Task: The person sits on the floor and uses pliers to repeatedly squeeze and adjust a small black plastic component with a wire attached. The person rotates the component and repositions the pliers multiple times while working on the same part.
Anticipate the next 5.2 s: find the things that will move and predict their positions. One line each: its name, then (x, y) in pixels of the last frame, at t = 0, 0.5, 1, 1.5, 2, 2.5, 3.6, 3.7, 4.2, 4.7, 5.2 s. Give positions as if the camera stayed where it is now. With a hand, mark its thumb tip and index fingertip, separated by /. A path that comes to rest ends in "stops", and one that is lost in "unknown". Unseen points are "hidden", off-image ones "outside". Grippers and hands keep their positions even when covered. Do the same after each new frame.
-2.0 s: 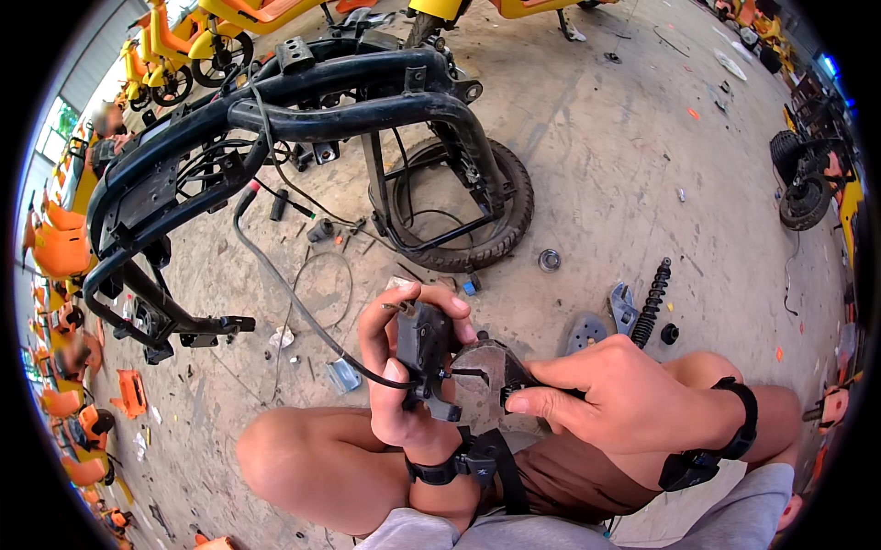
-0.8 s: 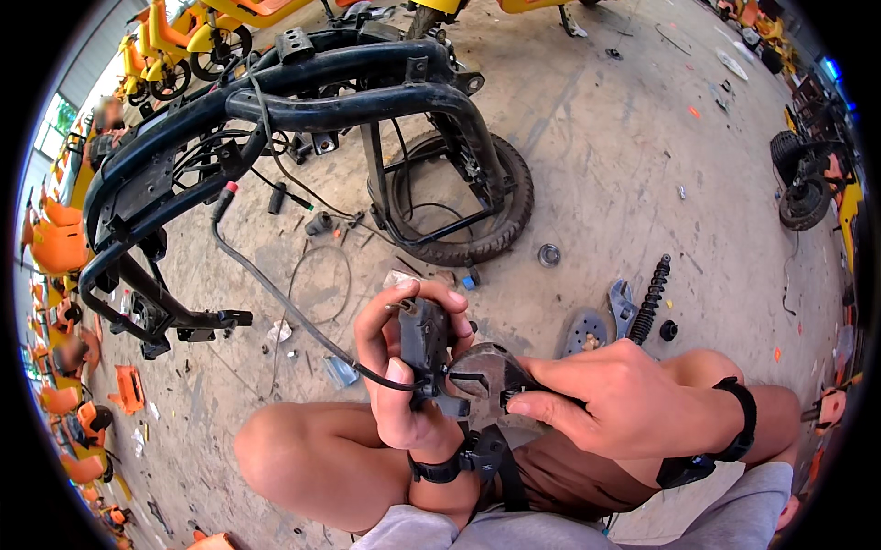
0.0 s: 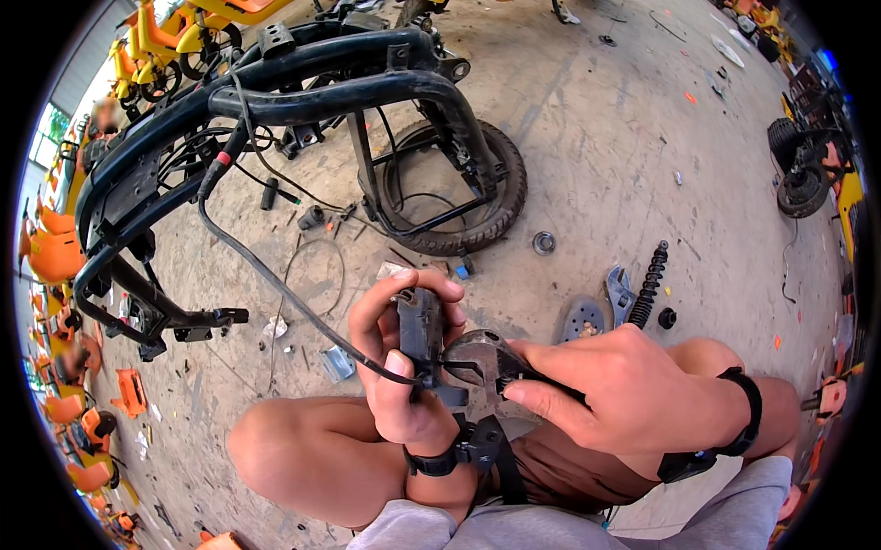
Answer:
black plastic component with cable: (421, 338) (419, 345) (419, 342) (421, 350) (436, 317) (398, 336) (411, 351) (408, 344) (406, 348) (415, 352) (417, 344)
left hand: (399, 361)/(395, 268) (401, 373)/(388, 275) (405, 370)/(391, 271) (411, 382)/(383, 280) (389, 314)/(438, 256) (346, 355)/(369, 264) (383, 384)/(376, 279) (384, 376)/(371, 269) (388, 391)/(368, 274) (396, 392)/(375, 277) (403, 376)/(382, 271)
right hand: (520, 397)/(522, 364) (516, 399)/(540, 386) (509, 392)/(548, 393) (511, 400)/(547, 394) (560, 373)/(526, 325) (509, 406)/(527, 379) (509, 394)/(529, 396) (509, 390)/(537, 395) (508, 398)/(538, 392) (513, 396)/(539, 391) (510, 401)/(522, 364)

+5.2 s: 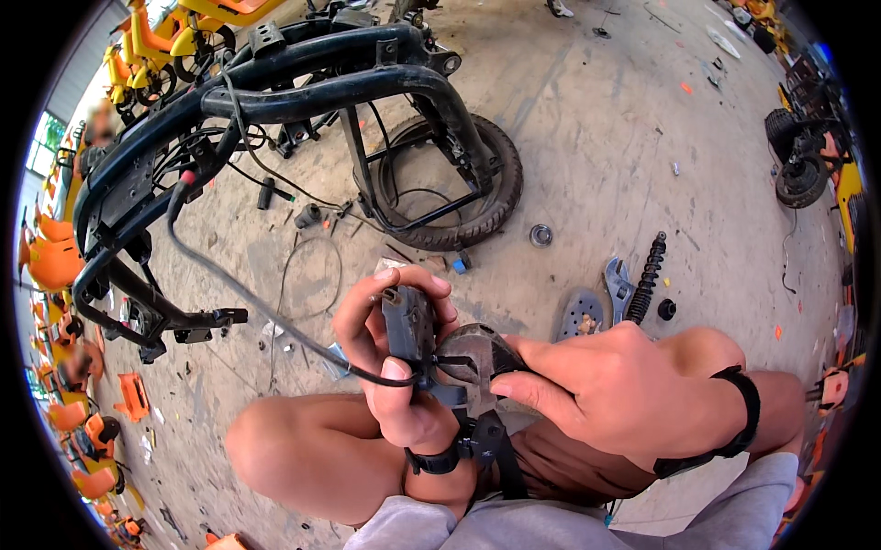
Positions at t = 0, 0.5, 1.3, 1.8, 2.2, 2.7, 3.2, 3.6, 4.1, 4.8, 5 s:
black plastic component with cable: (410, 335) (428, 313) (410, 325) (407, 334) (407, 346) (416, 329) (435, 312) (411, 332) (400, 337) (403, 343) (404, 345)
left hand: (396, 368)/(374, 263) (376, 317)/(421, 244) (383, 351)/(383, 255) (392, 364)/(379, 262) (403, 392)/(369, 286) (407, 360)/(382, 260) (381, 308)/(439, 251) (370, 353)/(387, 256) (370, 365)/(374, 261) (378, 374)/(376, 267) (378, 376)/(377, 268)
right hand: (506, 393)/(518, 355) (516, 382)/(527, 343) (505, 383)/(518, 370) (503, 382)/(521, 366) (499, 386)/(538, 400) (506, 387)/(518, 345) (513, 378)/(521, 323) (508, 379)/(539, 388) (503, 389)/(540, 393) (510, 389)/(529, 390) (510, 390)/(525, 392)

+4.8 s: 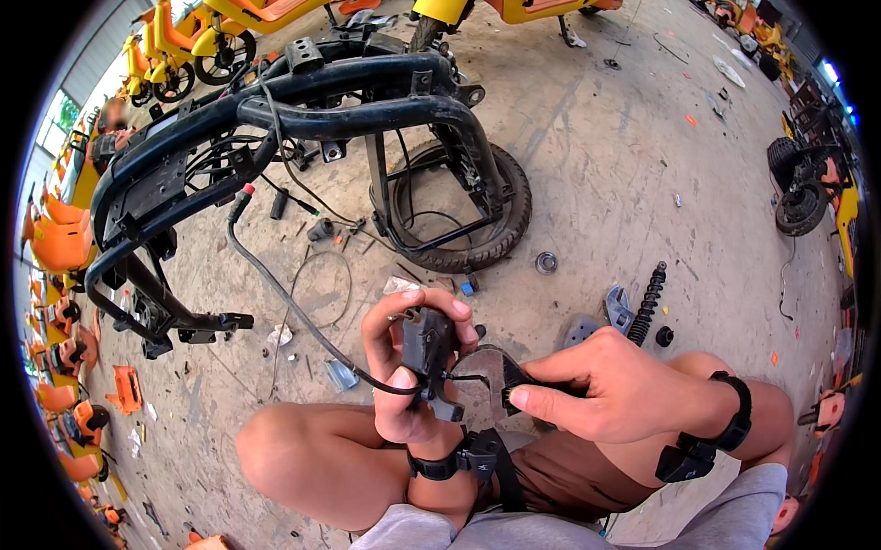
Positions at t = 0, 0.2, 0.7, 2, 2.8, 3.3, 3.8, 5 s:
black plastic component with cable: (429, 355) (430, 356) (431, 357) (441, 346) (484, 280) (435, 326) (407, 309) (393, 308)
adjustable wrench with black handle: (500, 378) (499, 379) (502, 378) (510, 372) (538, 333) (465, 339) (450, 326) (457, 331)
left hand: (405, 381)/(407, 285) (406, 384)/(408, 286) (409, 385)/(407, 288) (429, 371)/(417, 281) (489, 295)/(485, 253) (407, 297)/(415, 260) (382, 296)/(399, 266) (365, 319)/(384, 261)
right hand: (523, 399)/(538, 403) (523, 400)/(534, 404) (524, 402)/(532, 406) (524, 399)/(557, 393) (540, 355)/(571, 365) (462, 367)/(512, 366) (446, 349)/(490, 347) (461, 353)/(510, 356)

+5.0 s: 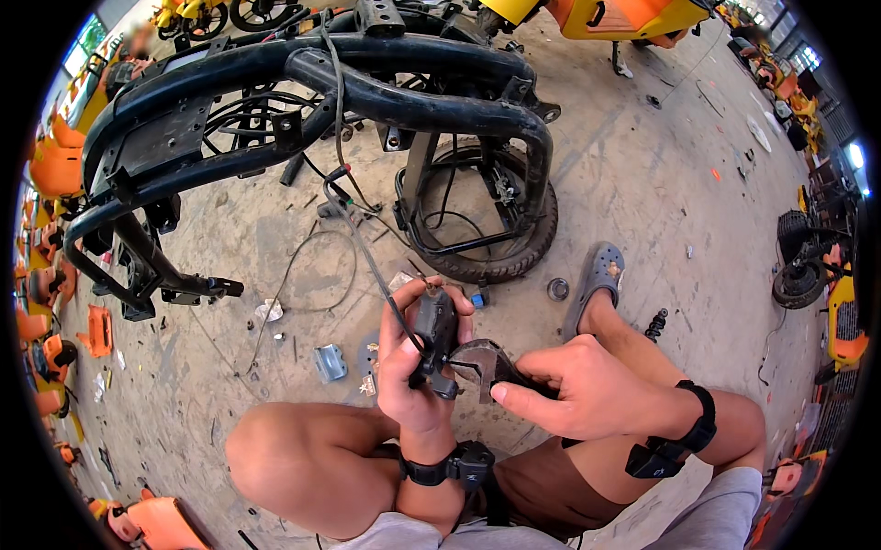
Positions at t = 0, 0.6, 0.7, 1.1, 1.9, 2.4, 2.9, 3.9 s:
black plastic component with cable: (435, 335) (442, 341) (440, 343) (440, 350) (448, 349) stops
adjustable wrench with black handle: (496, 368) (502, 372) (501, 374) (502, 379) (508, 381) stops
left hand: (406, 346)/(427, 277) (423, 359)/(434, 281) (419, 360)/(431, 281) (417, 367)/(428, 287) (428, 372)/(438, 286) (436, 376)/(436, 287) stops
right hand: (501, 395)/(542, 400) (509, 400)/(545, 403) (509, 401)/(545, 404) (509, 412)/(547, 411) (515, 412)/(548, 415) (518, 410)/(552, 415) stops

